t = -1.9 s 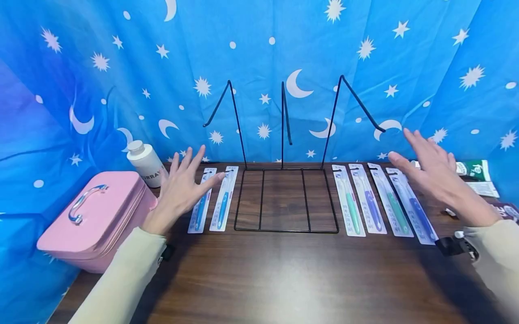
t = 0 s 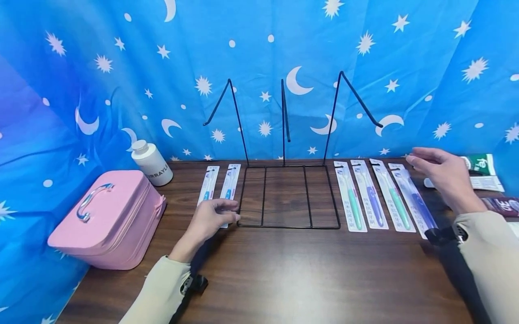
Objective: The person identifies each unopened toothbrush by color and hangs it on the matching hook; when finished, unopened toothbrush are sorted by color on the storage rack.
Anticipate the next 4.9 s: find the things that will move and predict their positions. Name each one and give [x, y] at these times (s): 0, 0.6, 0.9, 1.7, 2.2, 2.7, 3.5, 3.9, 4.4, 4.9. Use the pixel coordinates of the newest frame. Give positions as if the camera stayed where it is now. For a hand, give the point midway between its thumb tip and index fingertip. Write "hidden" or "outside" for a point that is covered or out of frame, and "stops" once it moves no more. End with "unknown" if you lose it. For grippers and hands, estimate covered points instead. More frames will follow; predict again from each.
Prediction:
packaged purple toothbrush: [414, 201] [414, 201] [414, 201] [413, 201] [421, 190] [436, 193] [418, 166] [402, 174] [382, 180] [376, 178]
right hand: [415, 154] [411, 166] [408, 171] [409, 175] [418, 166] [436, 161] [435, 136] [423, 143] [403, 147] [396, 148]

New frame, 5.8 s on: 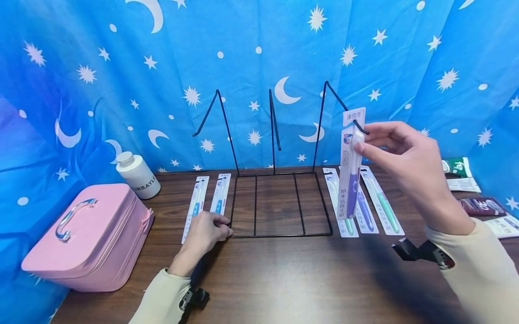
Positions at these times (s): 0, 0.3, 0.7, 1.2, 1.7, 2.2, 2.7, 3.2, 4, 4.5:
packaged purple toothbrush: [349, 165] [339, 150] [332, 139] [331, 128] [328, 125] stops
right hand: [365, 139] [357, 126] [349, 117] [344, 110] [340, 106] [348, 108] [375, 143] [374, 170] [381, 175] [386, 166]

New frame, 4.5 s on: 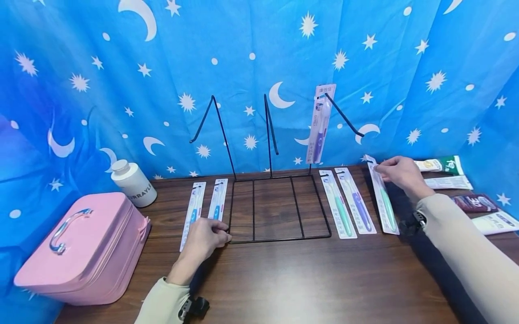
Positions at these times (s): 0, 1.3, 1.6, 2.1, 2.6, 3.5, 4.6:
packaged green toothbrush: [382, 194] [390, 163] [392, 163] [328, 198] [294, 197] [278, 173] [270, 141]
right hand: [380, 167] [398, 131] [402, 132] [330, 164] [296, 166] [281, 149] [275, 116]

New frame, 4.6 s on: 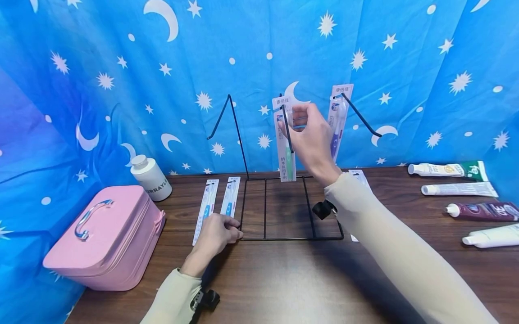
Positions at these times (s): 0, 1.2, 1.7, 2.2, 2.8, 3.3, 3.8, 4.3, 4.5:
packaged purple toothbrush: [360, 182] [360, 182] [360, 182] [374, 200] [393, 192] [393, 175] [390, 170] [383, 179] [378, 180]
right hand: [290, 115] [366, 162] [369, 175] [369, 180] [389, 164] [407, 150] [411, 144] [403, 152] [395, 155]

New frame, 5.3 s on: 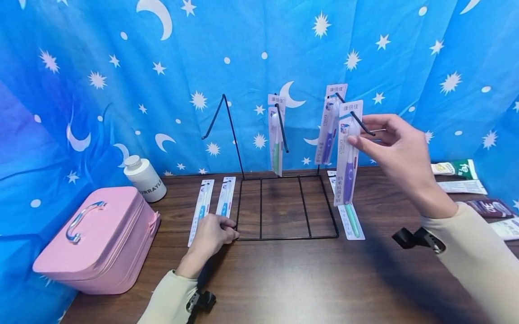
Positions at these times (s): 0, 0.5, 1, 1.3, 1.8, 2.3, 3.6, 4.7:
packaged purple toothbrush: [348, 154] [339, 140] [335, 134] [339, 133] stops
packaged green toothbrush: [348, 212] [348, 212] [348, 212] [348, 212] [348, 212] [348, 212] [361, 192] [390, 174]
right hand: [361, 130] [350, 118] [348, 116] [361, 118] [356, 149] [344, 177] [366, 161] [408, 142]

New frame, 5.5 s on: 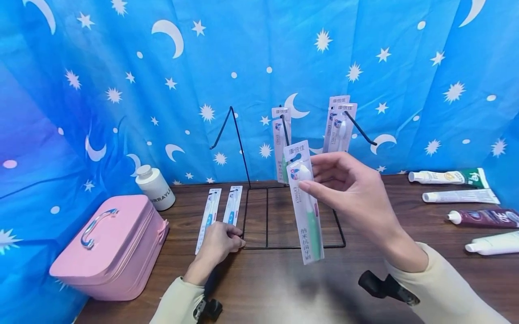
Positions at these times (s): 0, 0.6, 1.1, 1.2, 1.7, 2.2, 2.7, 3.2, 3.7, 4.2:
packaged green toothbrush: [305, 202] [296, 193] [289, 176] [289, 172] [285, 162] [283, 155] stops
right hand: [312, 175] [299, 169] [294, 154] [295, 151] [291, 141] [290, 138] [319, 165] [348, 200] [344, 224] [341, 229]

